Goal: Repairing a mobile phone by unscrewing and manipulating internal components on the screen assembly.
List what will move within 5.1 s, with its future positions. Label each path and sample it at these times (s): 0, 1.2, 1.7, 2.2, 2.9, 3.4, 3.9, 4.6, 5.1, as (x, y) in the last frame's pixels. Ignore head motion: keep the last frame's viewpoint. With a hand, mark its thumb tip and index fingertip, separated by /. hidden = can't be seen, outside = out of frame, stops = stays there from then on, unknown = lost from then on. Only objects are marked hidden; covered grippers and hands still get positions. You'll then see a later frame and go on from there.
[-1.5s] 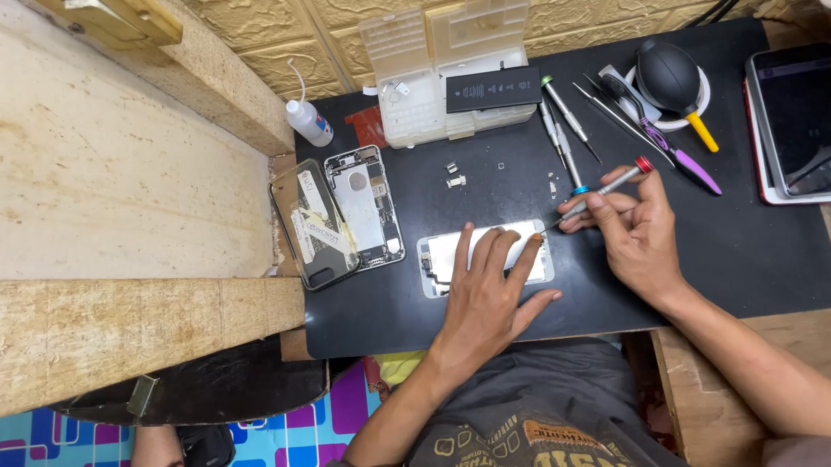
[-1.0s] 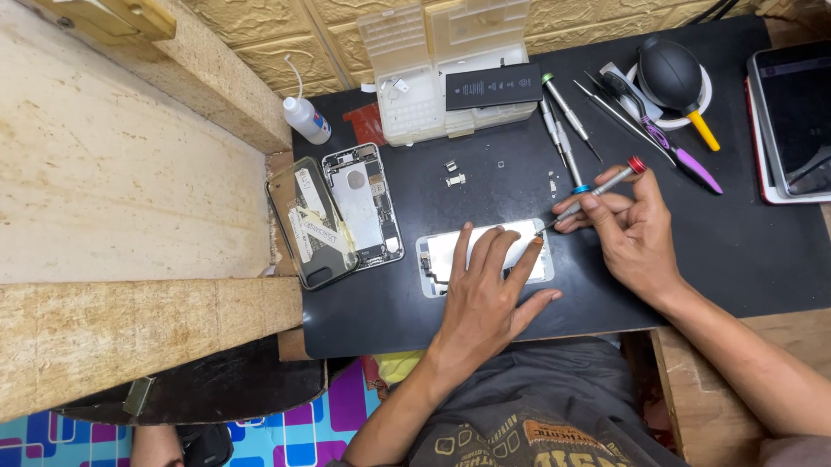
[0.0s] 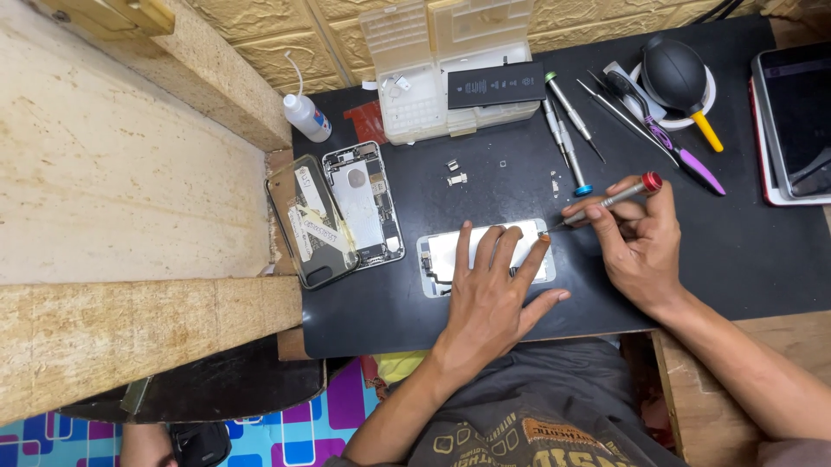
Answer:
red-capped screwdriver: (602, 205) (624, 194) (558, 228) (553, 234) (547, 234) (549, 235) (555, 242) (568, 250) (584, 236)
right hand: (592, 206)/(615, 200) (613, 200)/(616, 191) (548, 236)/(543, 225) (550, 242)/(545, 228) (555, 240)/(553, 229) (558, 240)/(550, 229) (560, 247)/(548, 232) (565, 248)/(554, 238) (571, 237)/(563, 229)

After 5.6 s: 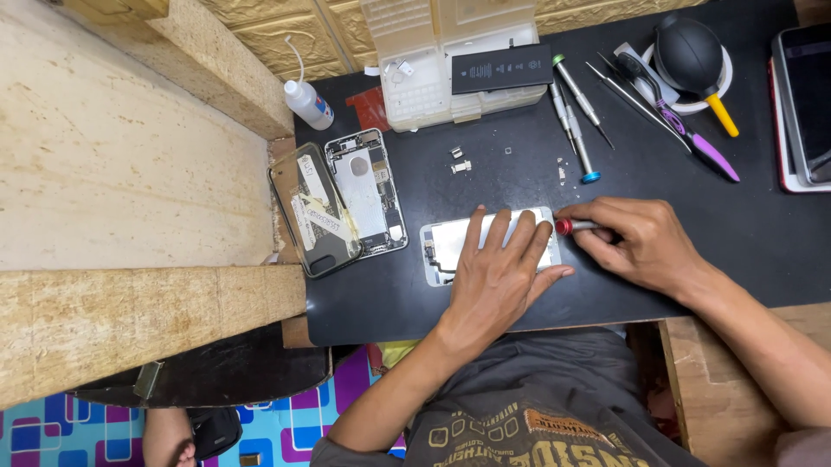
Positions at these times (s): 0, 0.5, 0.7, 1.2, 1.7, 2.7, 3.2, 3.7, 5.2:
red-capped screwdriver: (580, 226) (687, 150) (659, 134) (624, 121) (631, 137) stops
tiny metal bracket: (561, 173) (561, 173) (561, 173) (561, 173) (561, 173) (558, 206) (557, 225) (563, 234) hidden
left hand: (574, 267)/(541, 221) (574, 278)/(546, 227) (575, 275)/(548, 226) (569, 281)/(543, 226) (565, 280)/(540, 228) (563, 278)/(536, 234) (557, 238)/(552, 240) (537, 231)/(539, 217) (533, 251)/(549, 223)
right hand: (578, 225)/(561, 219) (671, 151)/(670, 136) (642, 136)/(642, 119) (623, 134)/(628, 119) (563, 234)/(558, 218) (564, 178)/(563, 175) (561, 213)/(563, 215) (571, 244)/(577, 240) (563, 252)/(561, 241)

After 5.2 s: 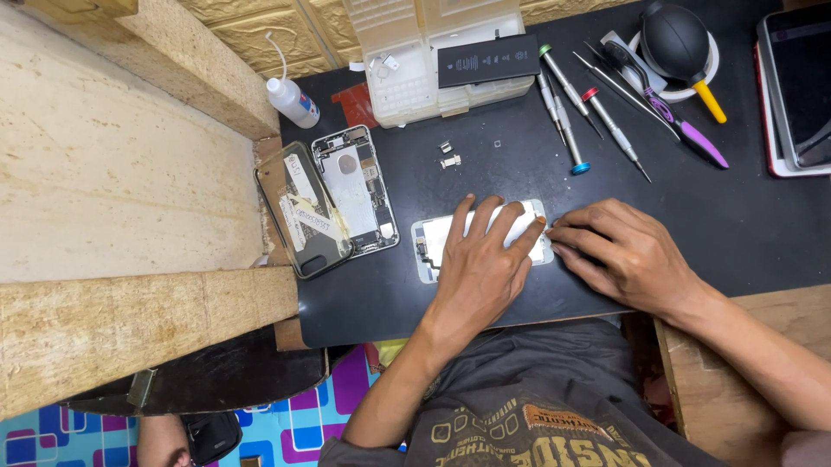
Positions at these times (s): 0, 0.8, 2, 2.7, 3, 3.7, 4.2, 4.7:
blue-capped screwdriver: (567, 132) (567, 132) (639, 160) (658, 150) (652, 147) (648, 151) (604, 215) (588, 216)
right hand: (555, 247)/(553, 235) (569, 162)/(578, 139) (604, 168)/(672, 125) (618, 156)/(698, 99) (611, 157)/(688, 98) (608, 161)/(685, 99) (576, 225)/(639, 185) (567, 228)/(620, 188)

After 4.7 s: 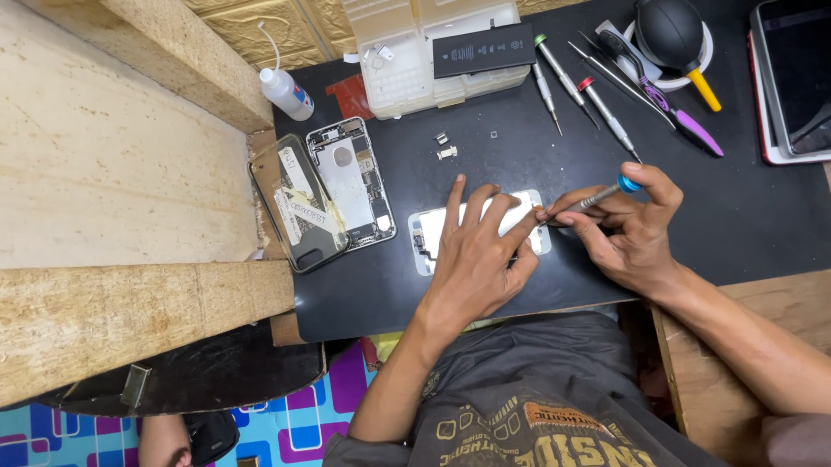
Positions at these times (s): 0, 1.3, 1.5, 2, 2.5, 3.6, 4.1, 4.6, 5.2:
blue-capped screwdriver: (588, 202) (563, 218) (569, 218) (574, 214) (577, 202) (628, 128) (631, 127) (588, 198) (576, 202)
right hand: (565, 218)/(619, 176) (546, 227)/(577, 201) (549, 225)/(588, 202) (548, 226)/(591, 196) (562, 219)/(603, 181) (607, 134)/(672, 81) (608, 135)/(675, 84) (570, 213)/(622, 180) (559, 219)/(607, 181)

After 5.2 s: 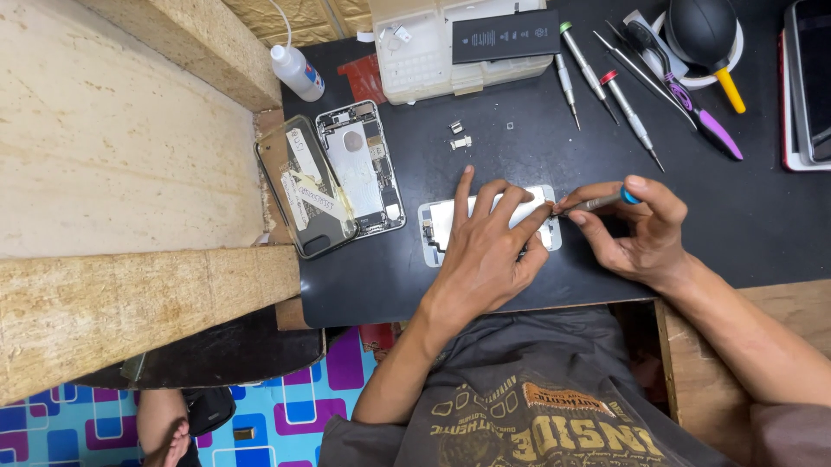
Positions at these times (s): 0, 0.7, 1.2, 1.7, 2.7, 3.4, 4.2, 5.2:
blue-capped screwdriver: (595, 204) (578, 212) (589, 212) (586, 209) (653, 110) (654, 106) (642, 151) (605, 171)
left hand: (533, 231)/(547, 206) (533, 238)/(546, 212) (537, 243)/(548, 212) (534, 246)/(545, 214) (540, 238)/(553, 208) (536, 239)/(548, 208) (534, 247)/(549, 217) (533, 251)/(550, 223)
right hand: (574, 217)/(630, 184) (563, 213)/(595, 189) (562, 216)/(605, 192) (566, 216)/(607, 181) (631, 110)/(707, 65) (626, 107)/(701, 65) (615, 154)/(693, 111) (577, 187)/(633, 137)

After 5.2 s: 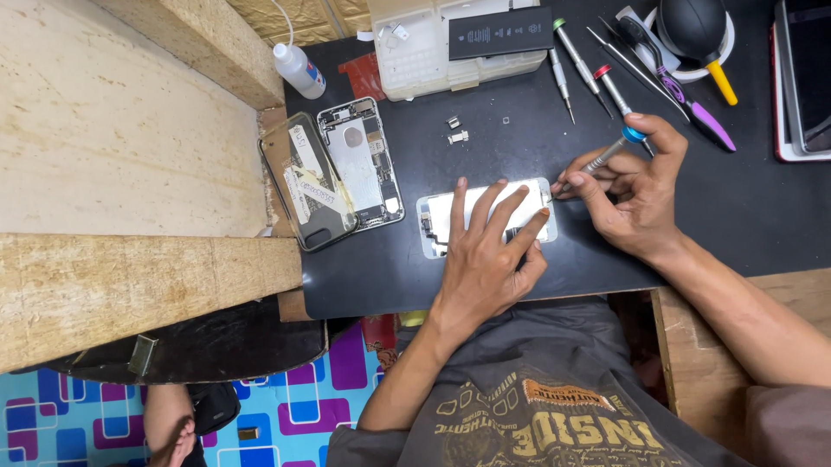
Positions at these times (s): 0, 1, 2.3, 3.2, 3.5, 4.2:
blue-capped screwdriver: (597, 162) (617, 132) (591, 173) (564, 196) (568, 192) (597, 170)
right hand: (571, 179)/(623, 128) (595, 134)/(657, 79) (567, 189)/(617, 142) (549, 206)/(579, 177) (553, 197)/(580, 171) (570, 179)/(620, 153)

